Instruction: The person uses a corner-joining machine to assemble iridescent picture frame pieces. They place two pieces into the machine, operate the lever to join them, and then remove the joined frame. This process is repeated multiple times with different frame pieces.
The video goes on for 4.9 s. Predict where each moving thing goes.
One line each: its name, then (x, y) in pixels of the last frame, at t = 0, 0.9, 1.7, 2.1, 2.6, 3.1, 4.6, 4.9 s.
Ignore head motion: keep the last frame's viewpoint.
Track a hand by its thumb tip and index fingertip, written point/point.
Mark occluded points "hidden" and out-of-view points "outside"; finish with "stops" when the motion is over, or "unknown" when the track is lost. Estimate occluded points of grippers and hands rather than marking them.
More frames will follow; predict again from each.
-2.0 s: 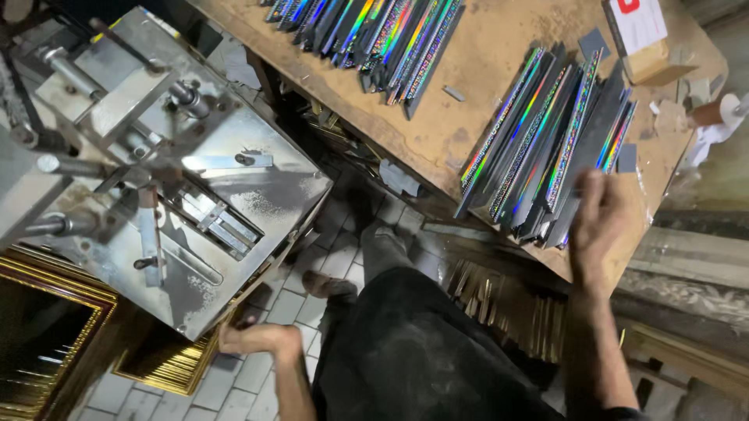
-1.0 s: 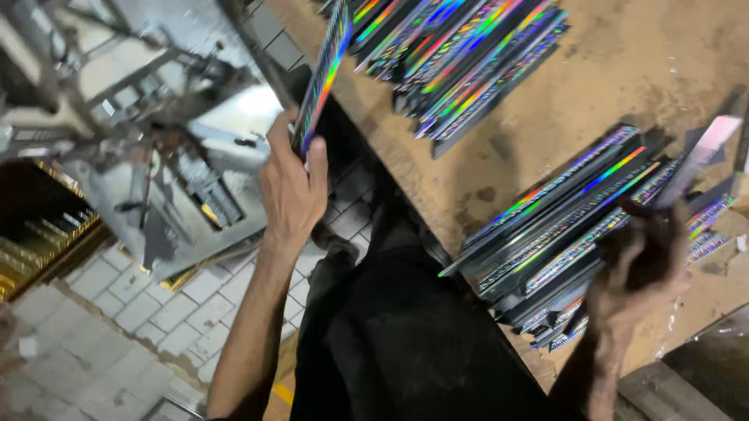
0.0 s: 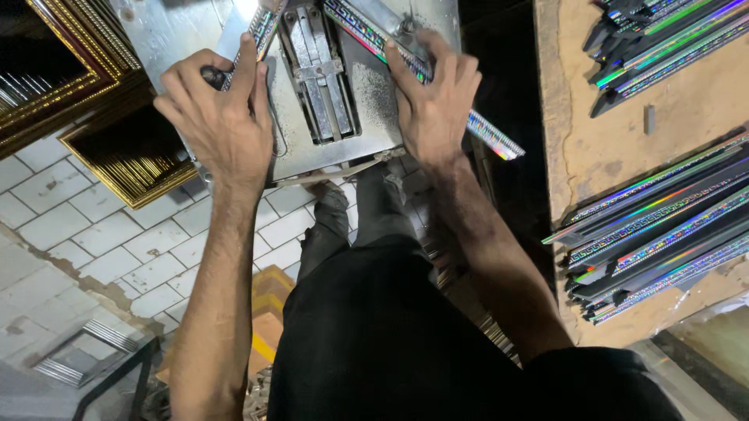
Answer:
short iridescent frame strip: (255, 41) (249, 41) (222, 55) (217, 52) (213, 56) (238, 37) (278, 12) (270, 3)
long iridescent frame strip: (415, 72) (429, 84) (697, 156) stops
left hand: (258, 72)/(247, 47) (255, 62)/(233, 25) (222, 93)/(211, 53) (214, 100)/(203, 59) (213, 110)/(199, 68) (238, 86)/(216, 56) (284, 49)/(268, 14) (278, 42)/(261, 8)
right hand: (400, 76)/(384, 43) (386, 87)/(404, 37) (605, 159)/(628, 142) (373, 54)/(380, 42) (380, 64)/(382, 51) (383, 51)/(396, 23) outside outside

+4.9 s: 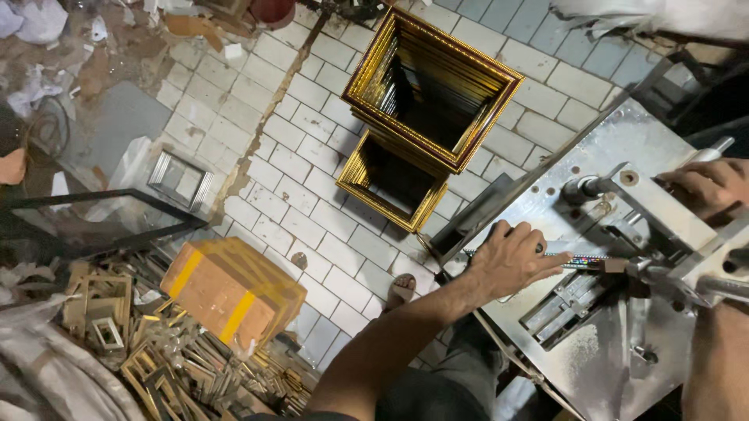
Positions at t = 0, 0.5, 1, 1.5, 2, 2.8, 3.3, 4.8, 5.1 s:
short iridescent frame strip: (579, 262) (576, 269) (563, 266) (564, 262) (567, 263) (555, 252) (546, 250) (540, 271) (546, 273)
left hand: (557, 274)/(571, 257) (547, 275)/(567, 260) (544, 275)/(554, 258) (542, 267)/(548, 253) (539, 268)/(549, 255) (530, 262)/(539, 244) (516, 260)/(530, 244) (527, 279)/(540, 263) (526, 281)/(548, 264)
right hand: (649, 189)/(664, 173) (674, 197)/(688, 186) (661, 239)/(661, 236) (620, 331)/(640, 335) (615, 333)/(637, 338) (605, 320)/(625, 328) (597, 318)/(614, 328) outside (714, 175)/(731, 182)

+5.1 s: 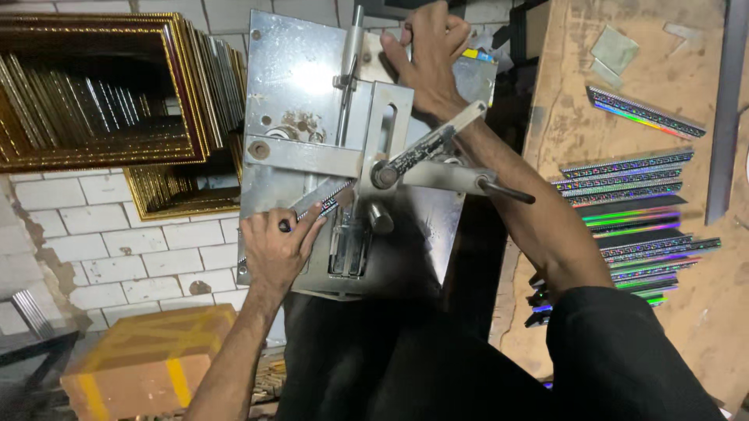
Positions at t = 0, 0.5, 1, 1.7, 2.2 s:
short iridescent frame strip: (328, 205) (331, 195) (333, 187) (331, 194) (321, 203)
left hand: (320, 220)/(320, 200) (309, 216)/(308, 205) (331, 208)/(325, 187) (316, 213)/(322, 195) (315, 217)/(312, 203)
right hand: (374, 36)/(399, 28) (398, 29)/outside (439, 42)/(420, 22) (425, 38)/(418, 12) (518, 151)/(509, 141)

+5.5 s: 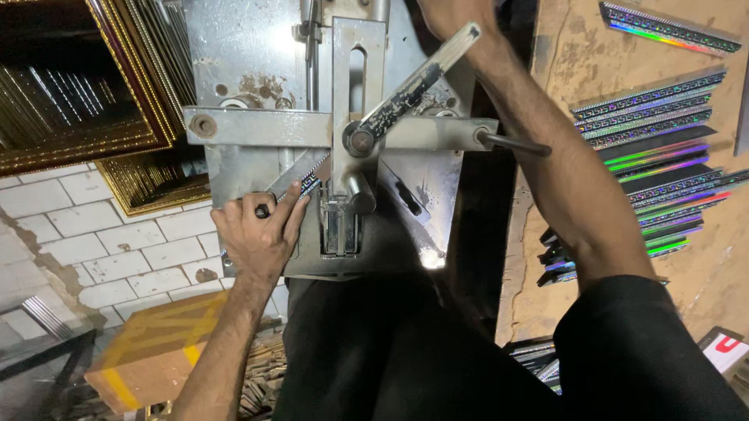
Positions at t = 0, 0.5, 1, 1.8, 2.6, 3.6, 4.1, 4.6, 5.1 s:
short iridescent frame strip: (307, 185) (309, 181) (321, 180) (327, 202) (319, 182) (300, 228) (316, 185) (329, 224) hidden
long iridescent frame strip: (621, 332) (621, 332) (621, 332) (601, 355) (408, 245) (431, 233) (413, 225) (409, 228) hidden
left hand: (304, 201)/(296, 183) (308, 200)/(300, 178) (300, 178)/(294, 161) (278, 158)/(269, 132) (305, 167)/(296, 149) (306, 187)/(299, 173) (304, 185)/(297, 171) (295, 217)/(283, 200) (503, 265)/(518, 252)

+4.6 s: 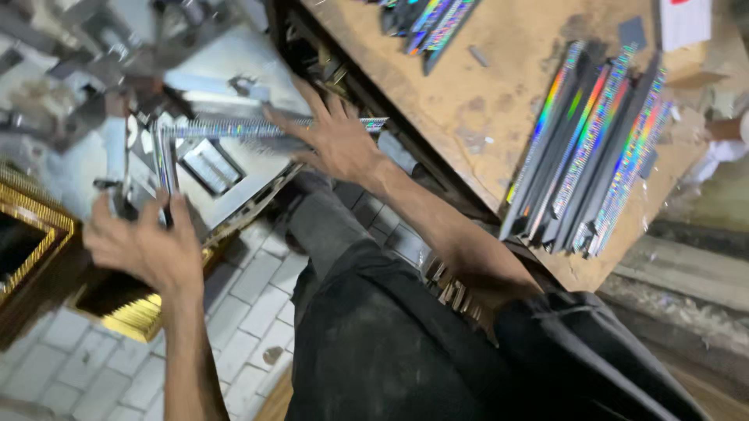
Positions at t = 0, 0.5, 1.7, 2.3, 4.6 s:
short iridescent frame strip: (165, 164) hidden outside hidden hidden
long iridescent frame strip: (269, 127) hidden (549, 47) hidden (585, 127)
short iridescent frame strip: hidden hidden (259, 106) (147, 141) (225, 371)
long iridescent frame strip: hidden hidden (405, 102) (262, 109) (135, 234)
left hand: (187, 206)/(171, 202) (361, 80)/(358, 56) (239, 148)/(231, 117) (159, 175)/(141, 161) (157, 281)/(122, 277)
right hand: (302, 161)/(278, 124) (528, 120)/(548, 92) (435, 152)/(434, 132) (229, 115)/(210, 96) outside

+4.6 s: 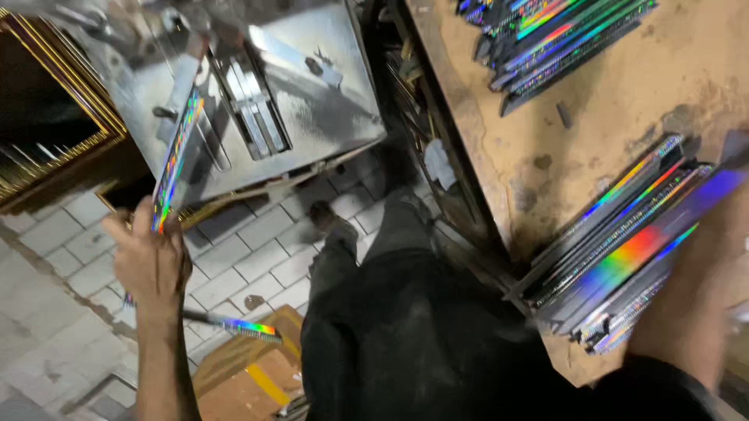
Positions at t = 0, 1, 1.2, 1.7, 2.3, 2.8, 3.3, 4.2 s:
short iridescent frame strip: hidden (282, 73) (276, 69) (272, 64) (306, 119) (251, 194) (188, 281) (213, 269)
long iridescent frame strip: (655, 234) (327, 226) (323, 227) (323, 222) (327, 236) (123, 204) (178, 180) (186, 161)
short iridescent frame strip: (211, 319) (227, 272) (224, 272) (223, 267) (199, 281) (204, 270) (319, 111) (290, 67)
long iridescent frame strip: (176, 164) (192, 154) (193, 152) (193, 155) (193, 159) (72, 341) (331, 236) (329, 226)
left hand: (180, 213)/(151, 200) (222, 111)/(204, 90) (224, 111)/(215, 94) (222, 113)/(211, 92) (260, 305)/(258, 295) outside/(23, 278) (260, 80)/(234, 52) (224, 110)/(213, 97)
right hand: (679, 61)/(705, 43) (305, 83)/(297, 60) (304, 88)/(294, 68) (307, 84)/(296, 61) (316, 109)/(315, 52) (307, 97)/(304, 54) (328, 133)/(312, 77) (302, 87)/(294, 72)

